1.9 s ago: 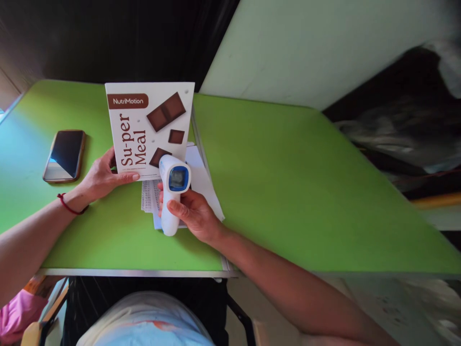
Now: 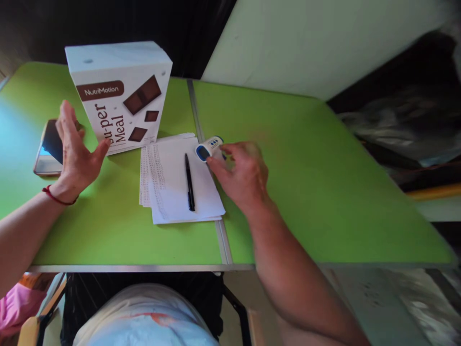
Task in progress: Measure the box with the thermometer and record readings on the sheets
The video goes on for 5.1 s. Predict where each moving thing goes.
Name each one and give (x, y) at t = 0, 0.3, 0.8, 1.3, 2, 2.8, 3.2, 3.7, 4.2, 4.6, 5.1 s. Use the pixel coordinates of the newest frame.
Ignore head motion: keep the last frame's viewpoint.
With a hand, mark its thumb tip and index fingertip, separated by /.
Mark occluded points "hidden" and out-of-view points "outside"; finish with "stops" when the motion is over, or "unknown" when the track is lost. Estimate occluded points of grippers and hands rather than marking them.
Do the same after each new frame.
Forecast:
white and blue infrared thermometer: (214, 152) (219, 161) stops
black pen: (189, 183) (187, 167) (233, 187) (223, 196) (211, 201) (213, 200) (212, 200) (216, 199) (213, 199) (218, 198) (219, 197)
right hand: (201, 160)/(211, 157) (185, 176)/(187, 169) (206, 168)/(198, 171) (178, 189)/(181, 186) (168, 195)/(173, 199) (171, 194)/(174, 199) (172, 194)/(176, 199) (173, 193)/(176, 198) (172, 194)/(177, 199) (175, 191)/(179, 197) (176, 191)/(181, 198)

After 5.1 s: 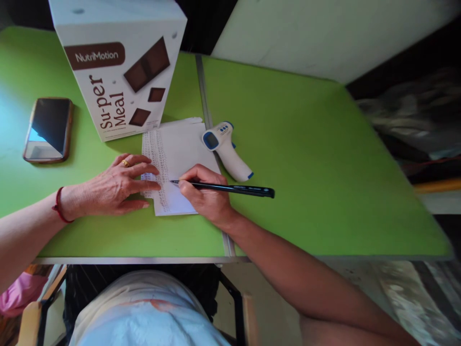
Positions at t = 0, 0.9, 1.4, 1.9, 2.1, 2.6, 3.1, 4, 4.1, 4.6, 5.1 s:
white Super Meal box: (120, 70) (120, 70) (120, 70) (119, 71) (118, 71) (145, 98) (148, 98) (146, 98) (149, 98) stops
white and blue infrared thermometer: (226, 149) (226, 149) (226, 149) (226, 149) (226, 149) (226, 149) (218, 141) (177, 171) stops
black pen: (223, 187) (229, 186) (200, 177) (192, 179) stops
left hand: (148, 202)/(160, 192) (149, 202)/(159, 191) (120, 142)/(95, 125) unknown
right hand: (178, 181)/(183, 188) (182, 175)/(183, 180) (200, 163)/(180, 153) (174, 180)/(174, 155) (163, 196)/(168, 160) (172, 183)/(181, 162) (206, 152)/(217, 153) (164, 180)/(162, 182) (164, 181)/(163, 183) (161, 183)/(162, 187) (161, 185)/(162, 186)

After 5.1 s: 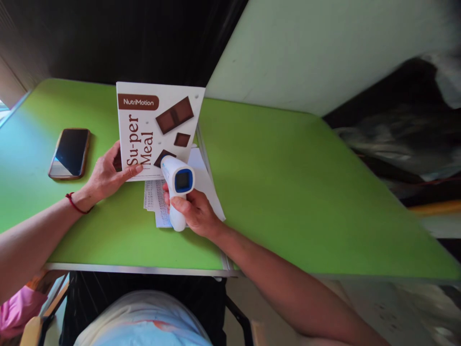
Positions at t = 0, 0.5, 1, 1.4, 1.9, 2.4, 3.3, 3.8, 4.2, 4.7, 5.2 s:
white Super Meal box: (158, 130) (159, 130) (160, 130) (158, 131) (156, 131) (152, 130) (126, 113) stops
white and blue infrared thermometer: (177, 189) (177, 189) (175, 191) (176, 192) (185, 190) (216, 167) (222, 173) stops
black pen: (193, 196) (193, 196) (193, 196) (193, 196) (193, 196) (193, 196) (191, 194) (192, 179) (208, 192) (225, 195) (213, 201)
left hand: (149, 172)/(137, 155) (148, 169)/(137, 155) (149, 169)/(138, 153) (149, 169)/(137, 154) (147, 171)/(134, 152) (143, 167)/(130, 151) (125, 149)/(105, 133) (131, 153)/(99, 115) (158, 195)/(169, 161) (157, 220)/(163, 206) (152, 220)/(163, 209)
right hand: (165, 199)/(165, 202) (166, 198)/(168, 202) (164, 206)/(163, 200) (164, 208)/(165, 202) (168, 205)/(168, 199) (202, 173)/(210, 174) (183, 191)/(182, 186) (188, 185)/(183, 171) (189, 180)/(186, 183) (184, 191)/(189, 189) (175, 197)/(182, 203)

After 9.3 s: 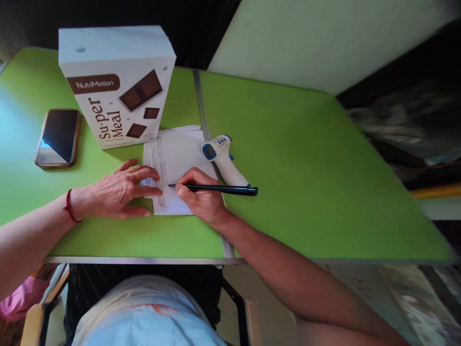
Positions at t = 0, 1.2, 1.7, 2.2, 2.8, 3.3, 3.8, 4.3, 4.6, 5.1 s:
white Super Meal box: (118, 89) (118, 89) (114, 91) (141, 114) (137, 114) (138, 116) (141, 118) (143, 120) stops
white and blue infrared thermometer: (225, 161) (225, 161) (225, 161) (225, 161) (247, 148) (230, 137) (178, 184) (177, 187) stops
black pen: (213, 188) (182, 188) stops
right hand: (174, 184)/(183, 190) (187, 177)/(171, 160) (158, 197)/(165, 166) (172, 178)/(174, 162) (233, 153)/(244, 153) (218, 154)/(224, 146) (163, 190)/(159, 191) (160, 192)/(155, 194) stops

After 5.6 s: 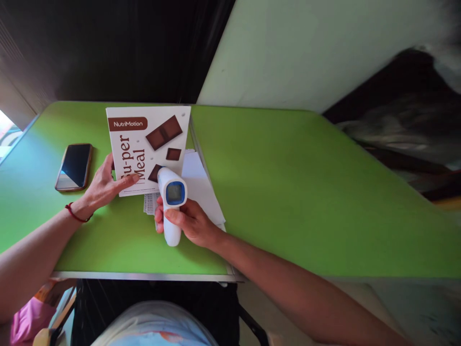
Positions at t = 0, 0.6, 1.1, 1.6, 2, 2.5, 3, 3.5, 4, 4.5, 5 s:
white Super Meal box: (148, 149) (136, 135) (128, 128) (127, 127) (127, 127) (127, 127) (127, 127) (124, 125) (149, 124) stops
white and blue infrared thermometer: (172, 202) (201, 177) (214, 163) (211, 162) (220, 173) stops
black pen: (183, 203) (183, 203) (183, 203) (183, 203) (185, 202) (181, 186) (178, 177) (170, 175) (188, 181) (197, 170) (196, 178)
stack of white paper sheets: (194, 191) (194, 191) (194, 191) (194, 191) (194, 191) (170, 173) stops
left hand: (141, 177)/(128, 159) (134, 169)/(121, 152) (129, 163)/(111, 143) unknown
right hand: (160, 212)/(159, 212) (185, 187)/(188, 185) (204, 173)/(214, 171) (200, 170)/(207, 166) (178, 195)/(176, 183) (176, 177)/(170, 173) (178, 171)/(170, 169) (172, 179)/(168, 166) (170, 172)/(172, 170) (175, 165)/(168, 164) (168, 177)/(171, 177)

